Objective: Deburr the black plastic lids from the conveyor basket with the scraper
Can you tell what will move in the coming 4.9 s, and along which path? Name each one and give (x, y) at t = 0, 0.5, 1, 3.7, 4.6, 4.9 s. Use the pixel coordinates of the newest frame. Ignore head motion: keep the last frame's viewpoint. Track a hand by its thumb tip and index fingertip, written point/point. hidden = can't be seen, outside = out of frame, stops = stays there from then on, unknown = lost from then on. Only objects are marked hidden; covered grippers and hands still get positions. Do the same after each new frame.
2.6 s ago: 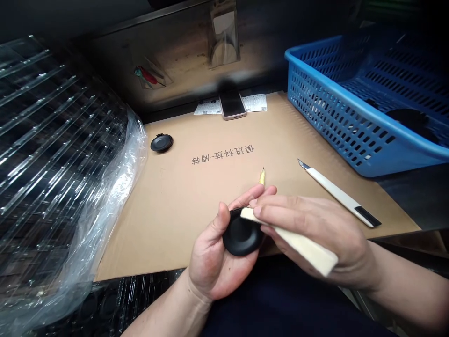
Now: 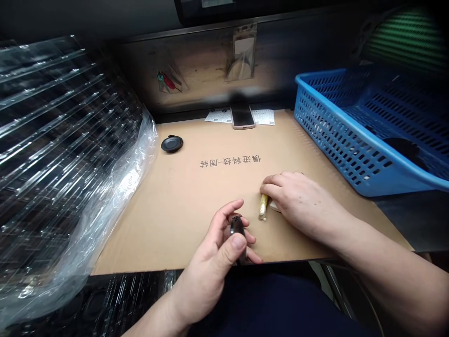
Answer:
black plastic lid: (238, 238) (248, 236) (251, 238) (151, 199) stops
black plastic lid: hidden hidden hidden (291, 232) (238, 231) (242, 239)
cream half-round felt pad: (279, 202) (287, 203) (287, 203) hidden (258, 281) (277, 261)
yellow pointed scraper tool: (264, 203) (283, 180) (287, 215) (262, 194) stops
left hand: (241, 228)/(244, 206) (264, 240)/(251, 220) (265, 240)/(256, 220) unknown
right hand: (271, 194)/(263, 194) (274, 195)/(269, 190) (262, 224)/(258, 214) (309, 215)/(273, 178) (263, 307)/(237, 282) (277, 280)/(251, 256)

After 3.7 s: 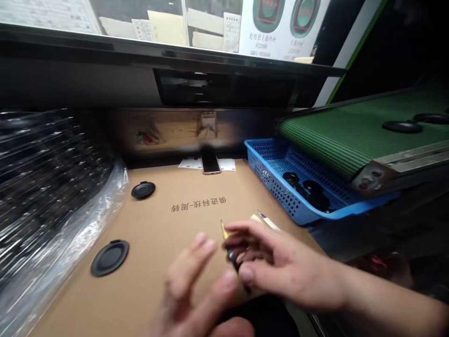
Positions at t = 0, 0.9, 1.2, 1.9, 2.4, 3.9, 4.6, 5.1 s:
black plastic lid: (237, 265) (205, 276) (208, 283) (215, 265) (210, 277) (208, 296) (201, 278) (209, 286)
cream half-round felt pad: hidden (218, 319) (235, 297) (219, 319) (212, 336) (234, 318) (238, 301) (244, 293)
right hand: (240, 249)/(228, 224) outside/(203, 330) (241, 322)/(217, 300) outside outside (219, 326)/(202, 313) (233, 315)/(215, 292) (244, 294)/(224, 277)

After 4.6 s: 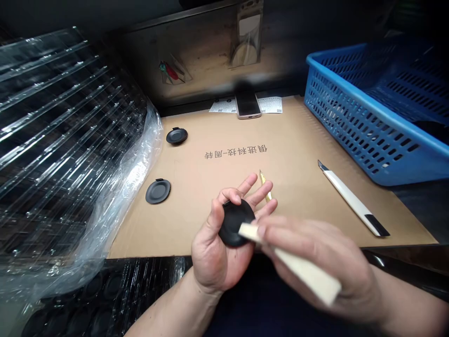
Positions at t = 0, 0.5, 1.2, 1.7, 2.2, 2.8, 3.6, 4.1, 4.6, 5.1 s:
black plastic lid: (236, 223) (246, 231) (243, 233) (242, 231) (253, 219) (241, 227) (230, 214) (242, 224) (253, 225) (255, 225)
cream half-round felt pad: (295, 263) (304, 254) (325, 268) (305, 284) (259, 291) (269, 284) (298, 224) (289, 185) stops
white utility knife: (353, 199) (353, 199) (353, 199) (353, 199) (353, 199) (353, 199) (353, 199) (344, 187) (310, 213) (310, 214)
left hand: (218, 193)/(241, 209) (230, 196)/(266, 188) (212, 204)/(271, 184) (241, 211)/(266, 195) (236, 192)/(250, 204) (235, 201)/(260, 183) (213, 187)/(239, 177) (232, 202)/(258, 197) (240, 210)/(256, 202) (245, 213)/(256, 203)
right hand: (276, 265)/(254, 241) (290, 247)/(266, 226) (313, 259)/(286, 225) (293, 289)/(258, 255) (283, 293)/(234, 278) (270, 289)/(246, 246) (295, 227)/(274, 201) (334, 180)/(328, 171) (272, 216)/(252, 204) (270, 213)/(249, 207)

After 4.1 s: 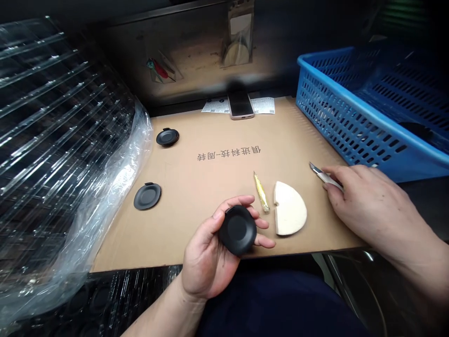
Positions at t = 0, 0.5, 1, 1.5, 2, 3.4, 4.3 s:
black plastic lid: (237, 229) (248, 231) (250, 231) (251, 232) (252, 232) (244, 225) (244, 223)
white utility knife: (337, 187) (306, 215) (305, 216) (309, 217) (312, 218) (318, 246) (335, 232)
left hand: (226, 206)/(253, 200) (234, 215)/(251, 205) (239, 219)/(251, 206) (244, 220)/(252, 207) (244, 218)/(255, 206) (238, 228)/(253, 206) (243, 232)/(252, 200)
right hand: (328, 180)/(321, 171) (268, 220)/(247, 207) (265, 217)/(243, 211) (265, 218)/(246, 211) (265, 218)/(246, 212) (280, 236)/(253, 235) (290, 213)/(267, 204)

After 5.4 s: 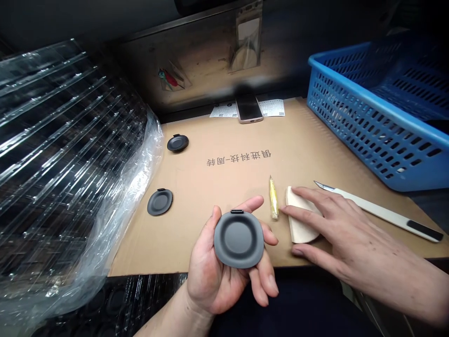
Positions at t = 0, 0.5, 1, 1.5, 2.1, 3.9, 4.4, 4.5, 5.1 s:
black plastic lid: (239, 239) (249, 243) (252, 235) (266, 232) (230, 208) (178, 136) (179, 137) (178, 136) (175, 139)
cream half-round felt pad: (302, 216) (302, 216) (304, 221) (296, 230) (283, 242) (307, 207) stops
left hand: (218, 204)/(263, 200) (229, 208)/(272, 200) (233, 208)/(270, 197) (233, 206)/(285, 204) (219, 190)/(236, 182) (185, 138)/(178, 131) (184, 140)/(178, 136) (185, 135)/(179, 135) (196, 114)/(191, 102)
right hand: (297, 239)/(283, 210) (286, 263)/(257, 234) (298, 248)/(285, 220) unknown

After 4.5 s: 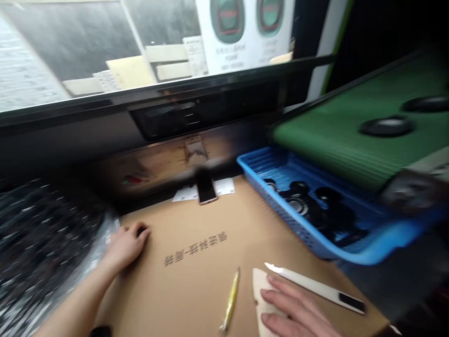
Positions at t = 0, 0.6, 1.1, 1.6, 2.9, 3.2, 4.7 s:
black plastic lid: (140, 230) (137, 235) (134, 239) stops
black plastic lid: (386, 126) (370, 128) outside outside outside outside outside
cream half-round felt pad: (267, 304) (267, 304) (268, 309) outside outside outside outside
left hand: (149, 227)/(143, 227) (153, 221)/(150, 209) outside outside outside outside outside
right hand: (282, 333)/(265, 314) (358, 125)/(365, 116) outside/(242, 336) unknown

